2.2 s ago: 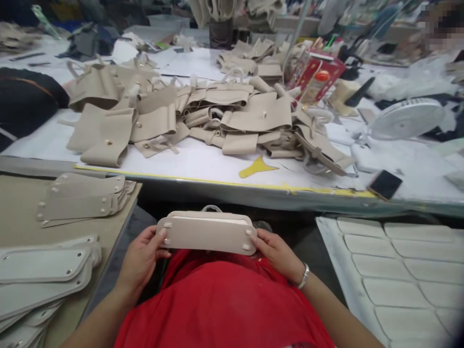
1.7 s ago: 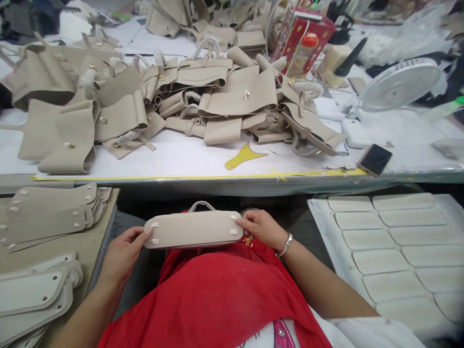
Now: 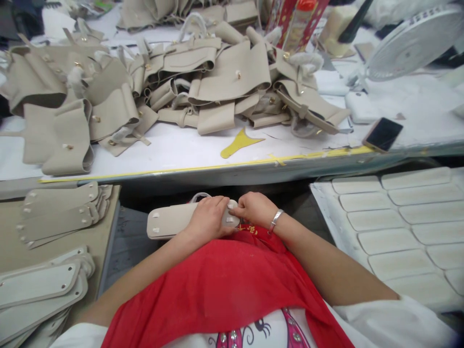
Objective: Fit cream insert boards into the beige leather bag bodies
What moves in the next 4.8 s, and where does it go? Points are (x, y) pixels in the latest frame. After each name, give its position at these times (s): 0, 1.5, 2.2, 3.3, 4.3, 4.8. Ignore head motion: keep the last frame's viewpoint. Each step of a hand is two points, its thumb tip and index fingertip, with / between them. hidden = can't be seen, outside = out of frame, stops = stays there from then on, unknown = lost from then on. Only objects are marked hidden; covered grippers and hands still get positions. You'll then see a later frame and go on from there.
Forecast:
beige studded base panel: (191, 219) (187, 218) (181, 217) (179, 214) (182, 216) (178, 220)
beige leather bag body: hidden (158, 234) hidden (141, 232) (147, 238) (151, 241)
left hand: (234, 228)/(229, 203) (144, 220)/(141, 229) (145, 222)/(139, 231) (144, 219)/(141, 220) (144, 218)/(150, 208) (152, 222)/(154, 204)
right hand: (229, 211)/(243, 217) (221, 210)/(240, 214) (144, 240)/(148, 210) (176, 231)/(173, 204) (157, 235)/(158, 210) (198, 234)/(199, 204)

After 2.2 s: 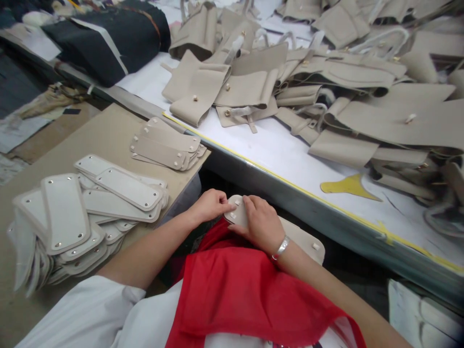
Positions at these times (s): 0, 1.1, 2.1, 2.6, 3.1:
beige studded base panel: (276, 230) (272, 224) (274, 228) (266, 228) (274, 231)
beige leather bag body: hidden (253, 234) (257, 241) (259, 244) (270, 246)
left hand: (235, 207)/(224, 210) (236, 203)/(229, 201) (239, 204)/(243, 197) (245, 213)/(252, 198) (259, 239)/(265, 210)
right hand: (230, 224)/(243, 199) (260, 237)/(267, 209) (239, 226)/(249, 203) (278, 255)/(290, 226) (282, 250)/(292, 225)

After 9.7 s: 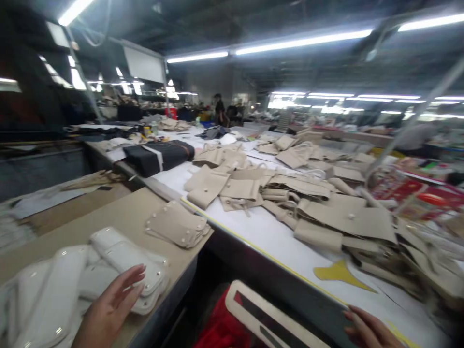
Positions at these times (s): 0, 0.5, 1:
left hand: (144, 283)/(143, 266) (251, 223)/(249, 218) (261, 229)/(259, 224)

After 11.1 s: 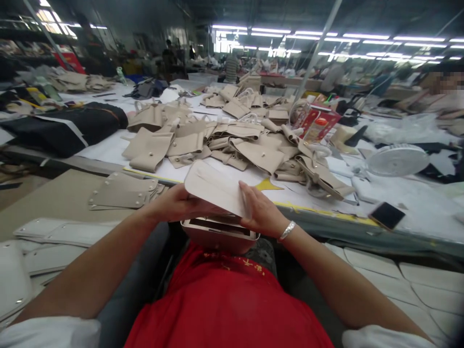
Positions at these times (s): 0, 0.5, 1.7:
cream insert board: (216, 189) (215, 191) (209, 225)
left hand: (210, 205)/(219, 191) (201, 199)/(209, 186) (190, 218)/(189, 201)
right hand: (243, 218)/(239, 182) (237, 222)/(235, 187) (225, 235)/(219, 215)

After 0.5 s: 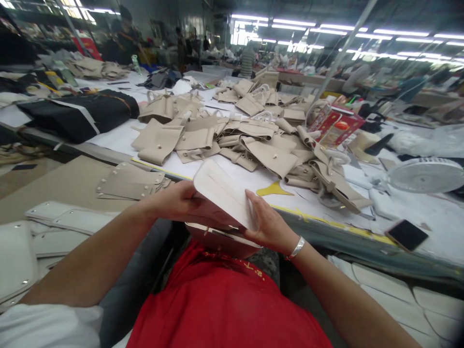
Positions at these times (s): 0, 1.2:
cream insert board: (223, 194) (212, 226)
left hand: (209, 203)/(218, 189) (194, 217)/(194, 200)
right hand: (244, 229)/(245, 192) (229, 239)/(224, 217)

